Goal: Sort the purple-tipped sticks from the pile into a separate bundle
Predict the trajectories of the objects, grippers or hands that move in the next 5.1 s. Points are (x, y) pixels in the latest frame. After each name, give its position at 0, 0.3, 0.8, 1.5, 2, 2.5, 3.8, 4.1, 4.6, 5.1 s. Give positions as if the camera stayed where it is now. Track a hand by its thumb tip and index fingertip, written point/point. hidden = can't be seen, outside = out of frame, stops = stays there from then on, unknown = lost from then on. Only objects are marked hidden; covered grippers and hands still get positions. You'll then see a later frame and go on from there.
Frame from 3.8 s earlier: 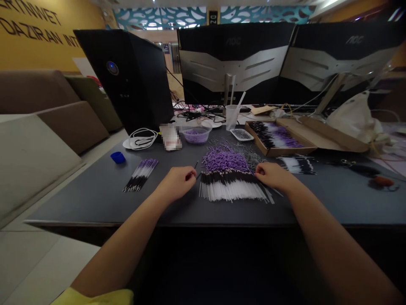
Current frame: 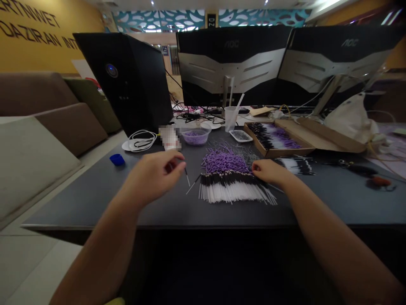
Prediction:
black-ink pen refill: (187, 176) (187, 176) (190, 184) (196, 179) (196, 174) (221, 180) (216, 177) (213, 178) (212, 177) (211, 174)
left hand: (171, 179)/(175, 170) (182, 178)/(191, 177) (183, 184)/(184, 187) (194, 184)/(192, 186) (196, 180)/(195, 181) (216, 187)/(225, 180) (210, 183)/(211, 180) (206, 179)/(207, 178) (205, 180)/(207, 177) (205, 180)/(212, 173)
right hand: (255, 172)/(254, 174) (255, 172)/(253, 173) (253, 172)/(253, 174) (247, 168)/(240, 169) (242, 167)/(240, 166) (239, 170)/(239, 171) (233, 177)/(228, 173) (266, 168)/(265, 168) (267, 168)/(267, 169) (264, 165)/(266, 164)

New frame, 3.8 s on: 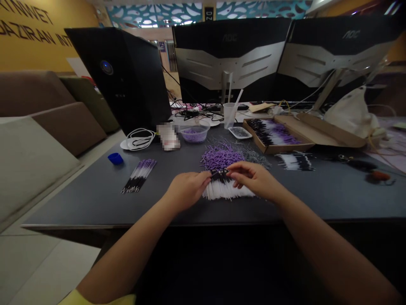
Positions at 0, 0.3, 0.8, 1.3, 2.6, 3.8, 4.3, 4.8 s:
black-ink pen refill: (214, 175) (211, 175) (211, 174) (210, 172) (224, 174) (159, 165) (137, 175) hidden
left hand: (209, 180)/(209, 177) (204, 176)/(206, 176) (204, 178)/(206, 174) (204, 177)/(210, 171) (217, 189)/(223, 174) (163, 142)/(162, 139) (144, 161)/(142, 159) (148, 156)/(147, 154)
right hand: (232, 174)/(227, 170) (265, 165)/(264, 165) (266, 165)/(266, 165) (263, 161)/(265, 161) (231, 178)/(227, 171) (229, 181)/(231, 184) (229, 181)/(231, 184) (238, 169)/(239, 172)

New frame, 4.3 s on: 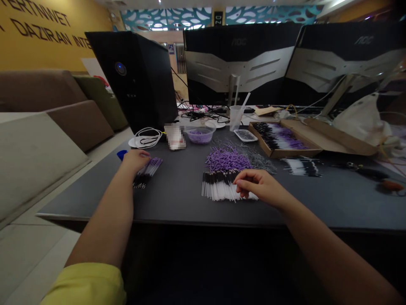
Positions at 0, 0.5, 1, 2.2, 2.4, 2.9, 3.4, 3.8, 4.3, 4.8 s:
black-ink pen refill: hidden hidden hidden (196, 177) (197, 177) (200, 183) (198, 185) (198, 185) (194, 183) (186, 178)
left hand: (151, 159)/(149, 157) (155, 154)/(154, 152) (203, 182)/(199, 182) (196, 181)/(193, 185) (195, 180)/(193, 186) (197, 186)/(196, 190) (197, 189)/(194, 194) (192, 191)/(193, 197) (189, 187)/(187, 192) (183, 187)/(184, 185)
right hand: (234, 182)/(236, 186) (243, 171)/(244, 173) (262, 167)/(261, 169) (260, 169)/(260, 171) (259, 168)/(255, 168) (264, 171)/(258, 169) (271, 174)/(268, 172) (268, 173)/(264, 173) (265, 176)/(265, 176) (268, 179)/(266, 175)

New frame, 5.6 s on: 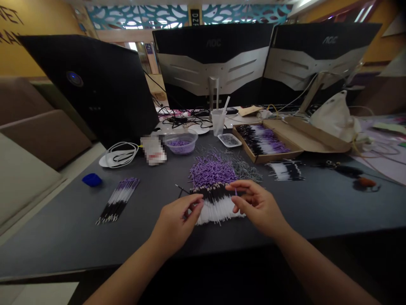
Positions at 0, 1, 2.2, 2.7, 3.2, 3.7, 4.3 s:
black-ink pen refill: (187, 192) hidden (208, 202) (201, 197) (208, 199) (207, 205) (206, 205)
small purple plastic tip: (235, 191) (220, 193) (214, 195) (219, 191) (219, 188) (215, 195) (214, 200)
left hand: (201, 206)/(203, 197) (243, 300)/(248, 295) (205, 207)/(211, 211) (202, 205)/(209, 206) (201, 210)/(209, 202) (205, 209)/(203, 217) (206, 212)/(203, 217)
right hand: (232, 198)/(230, 186) (218, 193)/(215, 195) (220, 192)/(215, 193) (222, 188)/(219, 190) (220, 183)/(218, 187) (218, 192)/(216, 194) (214, 200)/(210, 200)

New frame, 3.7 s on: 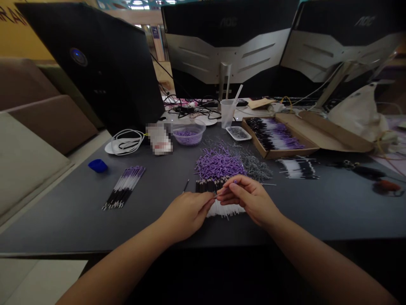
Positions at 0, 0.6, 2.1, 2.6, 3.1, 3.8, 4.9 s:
black-ink pen refill: (215, 197) (214, 198) (210, 194) (211, 191) (210, 187) (220, 194) (219, 178)
small purple plastic tip: (225, 188) (223, 193) hidden hidden hidden hidden (202, 179)
left hand: (212, 201)/(210, 209) (213, 204)/(210, 209) (206, 198)/(208, 195) (207, 200)/(213, 191) (206, 199)/(213, 179) (212, 206)/(220, 193) (199, 182)/(199, 180)
right hand: (229, 185)/(226, 187) (224, 193)/(220, 192) (240, 182)/(233, 177) (267, 174)/(264, 175) (262, 170)/(265, 172) (240, 175)/(237, 167) (240, 175)/(241, 178)

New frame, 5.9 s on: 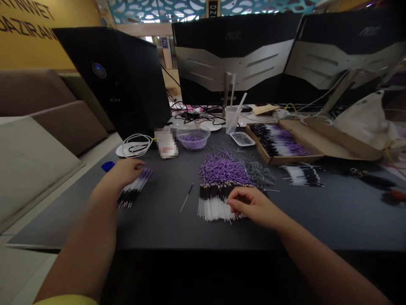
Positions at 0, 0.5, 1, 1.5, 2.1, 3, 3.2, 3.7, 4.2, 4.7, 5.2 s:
black-ink pen refill: (187, 197) (187, 197) (192, 191) (188, 180) (192, 182) (217, 195) (217, 197) (219, 196) (219, 197) stops
right hand: (228, 202)/(230, 207) (230, 197)/(232, 202) (241, 175)/(240, 176) (238, 175)/(238, 178) (244, 167)/(236, 163) (228, 194)/(231, 192) (227, 195)/(229, 194) (228, 192)/(228, 192) (232, 189)/(230, 191) (233, 187)/(231, 190) (227, 195)/(224, 198)

